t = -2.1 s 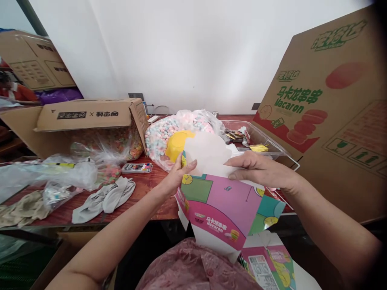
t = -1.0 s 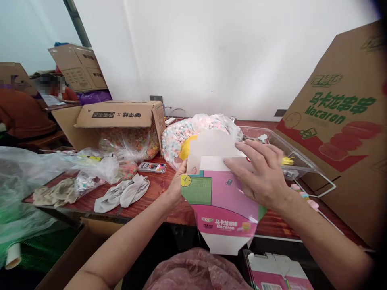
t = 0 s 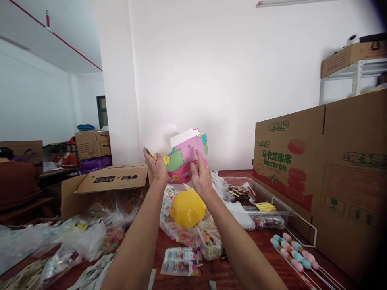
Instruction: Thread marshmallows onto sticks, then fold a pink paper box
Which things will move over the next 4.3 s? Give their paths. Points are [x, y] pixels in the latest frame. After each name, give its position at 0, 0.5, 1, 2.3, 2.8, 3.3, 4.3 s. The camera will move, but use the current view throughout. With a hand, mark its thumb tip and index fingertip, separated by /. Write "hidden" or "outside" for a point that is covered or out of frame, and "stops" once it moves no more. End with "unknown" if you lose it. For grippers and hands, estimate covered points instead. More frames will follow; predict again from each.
pink macaron paper box: [181, 157] [184, 158] [193, 183] [198, 236] [207, 236] [206, 232] [208, 213]
left hand: [163, 152]/[148, 146] [166, 160]/[149, 150] [173, 175]/[165, 170] [184, 214]/[186, 216] [186, 202]/[189, 206] [186, 202]/[190, 204] [183, 200]/[183, 198]
right hand: [191, 164]/[192, 153] [201, 168]/[202, 155] [211, 186]/[207, 178] [212, 233]/[211, 212] [217, 221]/[209, 208] [225, 271]/[221, 244] [227, 200]/[221, 196]

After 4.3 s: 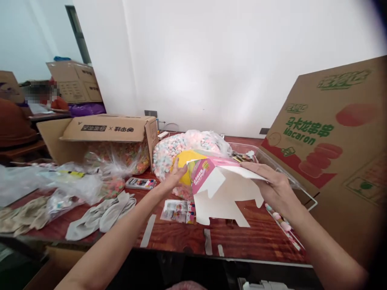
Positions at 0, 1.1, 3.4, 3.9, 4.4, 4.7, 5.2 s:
pink macaron paper box: [219, 184] [194, 213] [198, 222] [193, 218] [198, 217] [198, 218] [201, 222]
left hand: [188, 166]/[186, 161] [189, 229]/[163, 165] [180, 262]/[187, 213] [179, 262]/[187, 195] [184, 260]/[186, 186] [184, 262]/[185, 186] [188, 269]/[189, 190]
right hand: [250, 175]/[240, 168] [230, 186]/[222, 165] unknown

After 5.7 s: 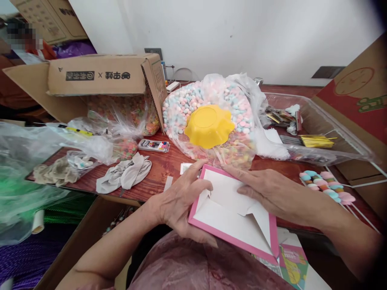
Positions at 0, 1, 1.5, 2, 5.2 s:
pink macaron paper box: [233, 211] [224, 228] [226, 255] [261, 231] hidden
left hand: [206, 257]/[218, 191] [200, 255]/[205, 162] outside/[222, 197] unknown
right hand: [239, 189]/[222, 167] [236, 215]/[222, 179] [247, 245]/[228, 187] [300, 240]/[276, 165] unknown

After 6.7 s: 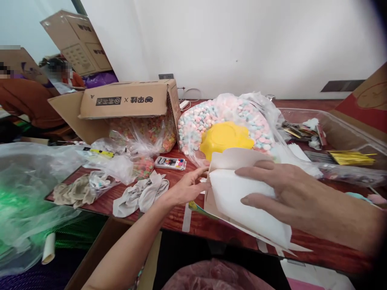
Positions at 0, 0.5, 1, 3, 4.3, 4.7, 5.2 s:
pink macaron paper box: [236, 201] [238, 197] [245, 211] [259, 215] [245, 201] [248, 191] [248, 197]
white foam block: [231, 193] [229, 198] [240, 215] [253, 222] [253, 222] hidden hidden
left hand: [215, 185]/[221, 170] [204, 189]/[218, 167] [211, 203]/[218, 176] [241, 255]/[233, 215] [227, 221]/[219, 209] [238, 220]/[237, 195] [231, 214]/[231, 192]

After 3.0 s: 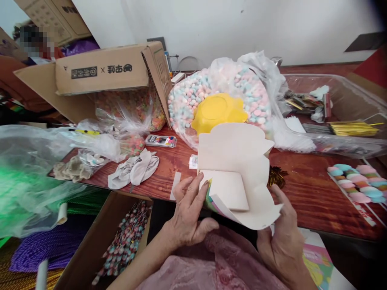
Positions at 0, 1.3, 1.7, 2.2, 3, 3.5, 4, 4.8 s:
pink macaron paper box: [235, 184] [225, 172] [230, 163] [230, 169] [228, 168] [233, 173] [227, 167] [228, 169]
left hand: [212, 216]/[208, 183] [206, 190]/[200, 180] [216, 189]/[218, 167] [213, 184]/[214, 166] [231, 197]/[228, 173] [235, 200]/[231, 174] [232, 198]/[233, 173] [235, 206]/[230, 176]

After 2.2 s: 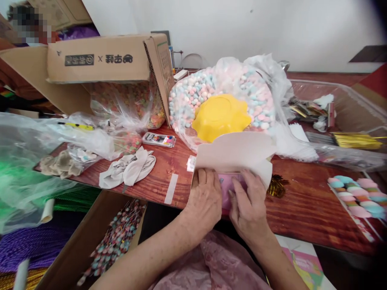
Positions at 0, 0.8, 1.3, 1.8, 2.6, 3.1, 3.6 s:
left hand: [212, 191]/[214, 171] [230, 205]/[229, 180] [235, 209]/[232, 181] [231, 206]/[234, 180] [233, 215]/[230, 182] [229, 207]/[230, 182] [219, 215]/[223, 190]
right hand: [234, 194]/[230, 178] [240, 188]/[236, 170] [243, 195]/[247, 169] [239, 195]/[238, 171] [241, 206]/[233, 179] [231, 223]/[228, 197] [209, 205]/[205, 183]

